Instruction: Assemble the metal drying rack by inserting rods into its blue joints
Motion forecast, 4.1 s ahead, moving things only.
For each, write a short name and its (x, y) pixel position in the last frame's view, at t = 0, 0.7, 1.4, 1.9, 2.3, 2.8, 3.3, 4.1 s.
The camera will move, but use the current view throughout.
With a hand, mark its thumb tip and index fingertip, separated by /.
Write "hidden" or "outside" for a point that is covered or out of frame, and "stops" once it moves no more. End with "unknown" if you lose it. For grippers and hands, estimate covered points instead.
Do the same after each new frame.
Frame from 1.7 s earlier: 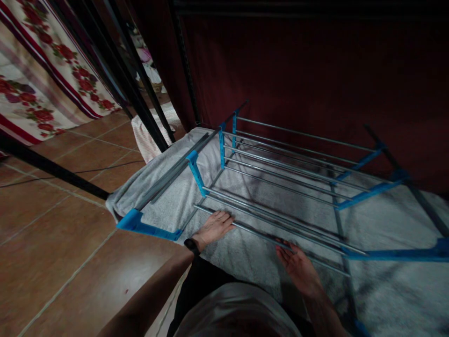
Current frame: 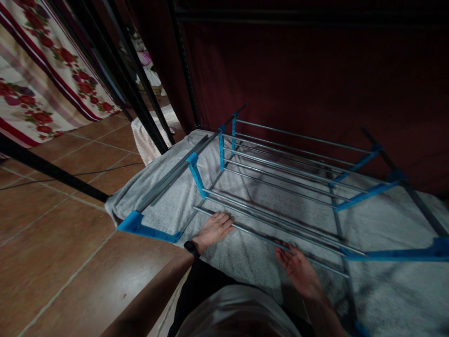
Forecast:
right hand: (288, 247)/(287, 245) (289, 248)/(287, 246) (287, 251)/(280, 250) (280, 252)/(279, 248) stops

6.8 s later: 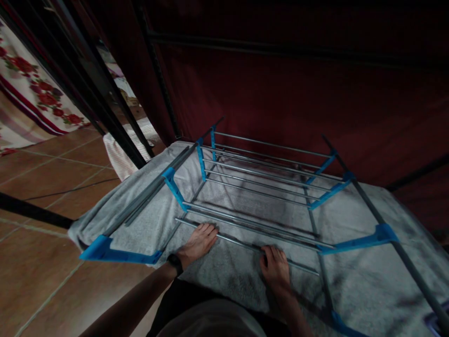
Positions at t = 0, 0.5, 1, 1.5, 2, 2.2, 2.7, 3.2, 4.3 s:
left hand: (216, 237)/(218, 233) (216, 238)/(218, 235) (216, 238)/(218, 236) (220, 239)/(222, 233) (224, 242)/(228, 237) (224, 242)/(229, 237) (224, 243)/(228, 237) (238, 249)/(243, 244) (237, 246)/(242, 241)
right hand: (265, 256)/(261, 252) (265, 256)/(262, 252) (266, 256)/(263, 253) (266, 256)/(262, 252) (265, 255)/(261, 252) (265, 256)/(262, 251) (281, 259)/(277, 252) (282, 259)/(277, 252) (310, 263)/(314, 254)

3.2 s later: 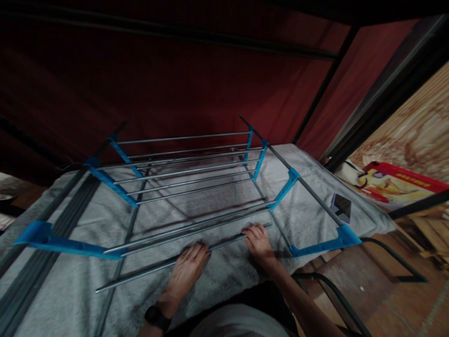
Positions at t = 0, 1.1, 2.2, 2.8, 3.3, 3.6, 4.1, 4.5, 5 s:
thin metal rod: (206, 248) (200, 250) (196, 245) (197, 239) (199, 234) (199, 232) (203, 223) stops
left hand: (205, 257)/(208, 249) (200, 256)/(204, 248) (200, 252)/(204, 242) (203, 243)/(206, 233) (205, 235)/(207, 226) (205, 233)/(207, 225) (211, 227)/(212, 220) (214, 224)/(214, 218) (214, 224)/(214, 218)
right hand: (246, 237)/(241, 234) (265, 227)/(266, 218) (271, 217)/(271, 214) (277, 208)/(277, 206) (285, 203)/(289, 194) (279, 199)/(283, 189) (280, 197)/(280, 193) stops

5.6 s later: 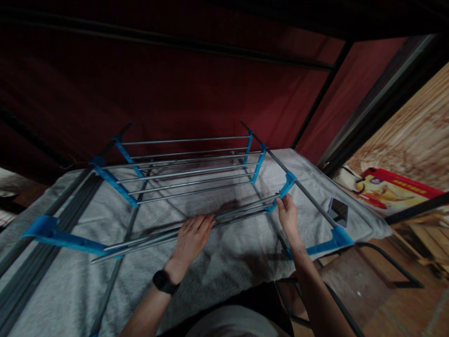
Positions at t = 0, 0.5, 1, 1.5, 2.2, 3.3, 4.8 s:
thin metal rod: (204, 221) (205, 220) (202, 220) (199, 223) (197, 209) (205, 208) (200, 210)
left hand: (213, 224)/(214, 219) (213, 223)/(215, 217) (213, 223)/(214, 217) (210, 225)/(214, 218) (207, 213)/(209, 205) (213, 212)/(214, 205) (212, 211)/(216, 205)
right hand: (279, 200)/(279, 199) (279, 200)/(278, 200) (278, 200)/(278, 200) (278, 202)/(281, 201) (284, 196)/(290, 186) stops

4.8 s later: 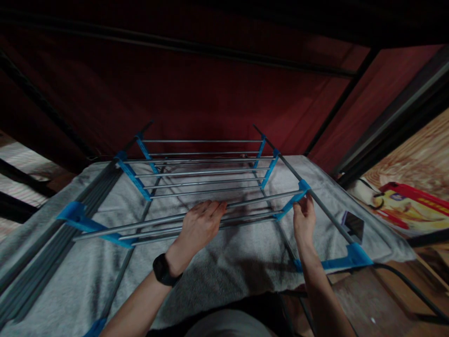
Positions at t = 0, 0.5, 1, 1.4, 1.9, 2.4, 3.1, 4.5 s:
thin metal rod: (211, 210) (208, 208) (216, 209) (215, 211) (214, 203) (216, 203) (218, 204) (220, 204)
metal drying rack with blue joints: (209, 197) (209, 195) (199, 199) (199, 199) (199, 199) (202, 199) (205, 200) (205, 200)
left hand: (222, 211)/(227, 206) (222, 209)/(226, 205) (219, 215)/(226, 207) (218, 215)/(222, 209) (147, 217)/(139, 200) (53, 238)/(66, 234) (85, 230)/(71, 231) (78, 232)/(79, 234)
right hand: (295, 203)/(300, 192) (294, 204)/(301, 191) (275, 228)/(282, 211) (234, 217)/(225, 202) (232, 208)/(224, 197) stops

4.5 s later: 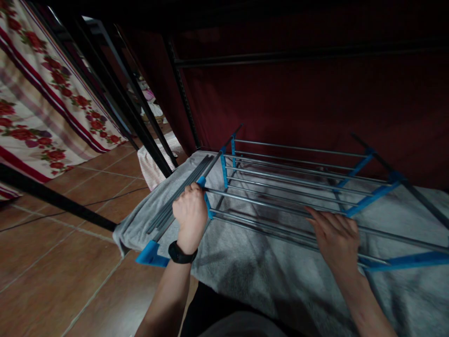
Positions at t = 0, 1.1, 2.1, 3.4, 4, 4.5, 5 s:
left hand: (199, 192)/(196, 193) (202, 192)/(197, 192) (212, 193)/(206, 179) (212, 188)/(200, 187) (210, 189)/(200, 187) (210, 189)/(198, 182) (209, 190)/(198, 186)
right hand: (309, 220)/(306, 208) (309, 221)/(305, 209) (308, 217)/(303, 208) outside outside outside unknown

